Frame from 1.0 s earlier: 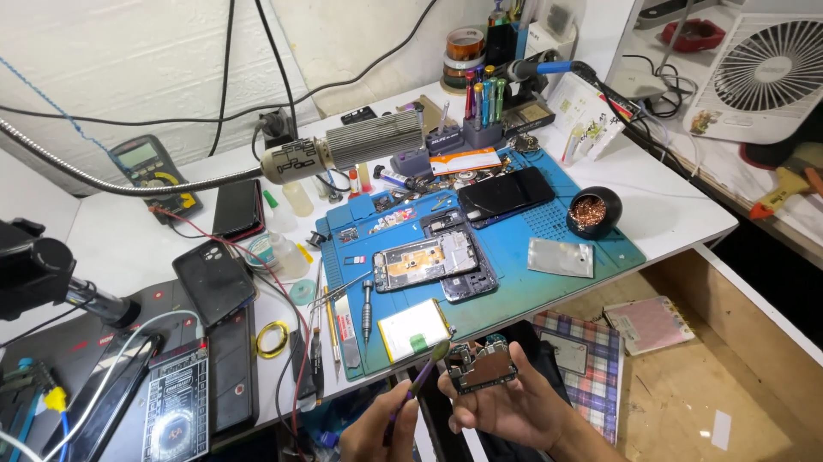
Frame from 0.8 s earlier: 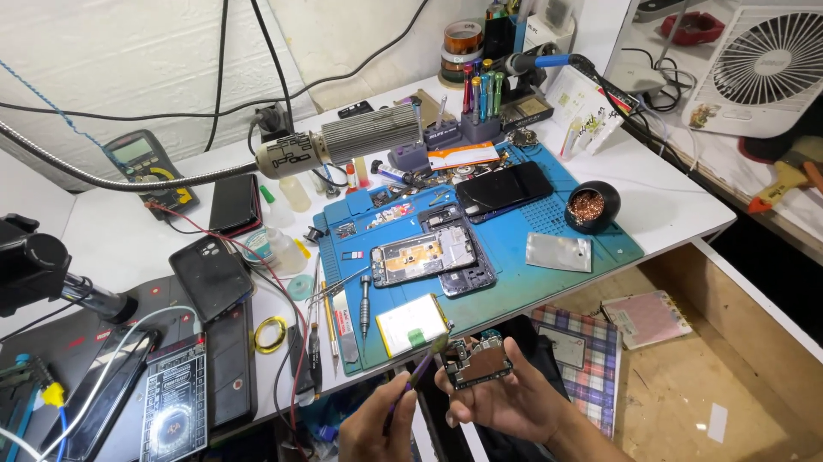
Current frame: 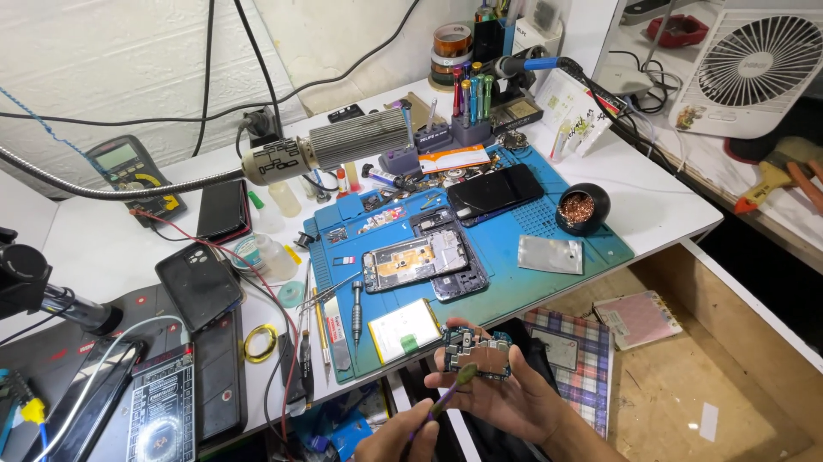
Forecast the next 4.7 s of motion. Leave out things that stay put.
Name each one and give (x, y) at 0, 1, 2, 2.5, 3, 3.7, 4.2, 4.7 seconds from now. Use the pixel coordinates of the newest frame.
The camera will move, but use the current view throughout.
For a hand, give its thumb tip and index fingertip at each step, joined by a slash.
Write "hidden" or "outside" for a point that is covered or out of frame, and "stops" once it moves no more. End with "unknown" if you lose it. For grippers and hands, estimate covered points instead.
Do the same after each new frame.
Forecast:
phone circuit board with copper shield: (478, 353) (484, 355) (477, 362) (459, 384) (457, 388) (472, 385) (471, 387) (460, 391)
purple toothbrush with green head: (442, 400) (429, 385) (473, 415) (456, 407) (440, 390) (464, 411) (451, 403) (438, 396)
left hand: (433, 421)/(433, 406) (421, 409)/(422, 393) (463, 442)/(471, 432) (447, 437)/(453, 415) (430, 413)/(432, 398) (447, 441)/(451, 415) unknown
right hand: (517, 345)/(449, 323) (522, 353)/(457, 320) (517, 364)/(457, 333) (495, 387)/(434, 351) (491, 382)/(428, 357) (510, 384)/(440, 351) (507, 385)/(438, 353) (500, 386)/(424, 361)

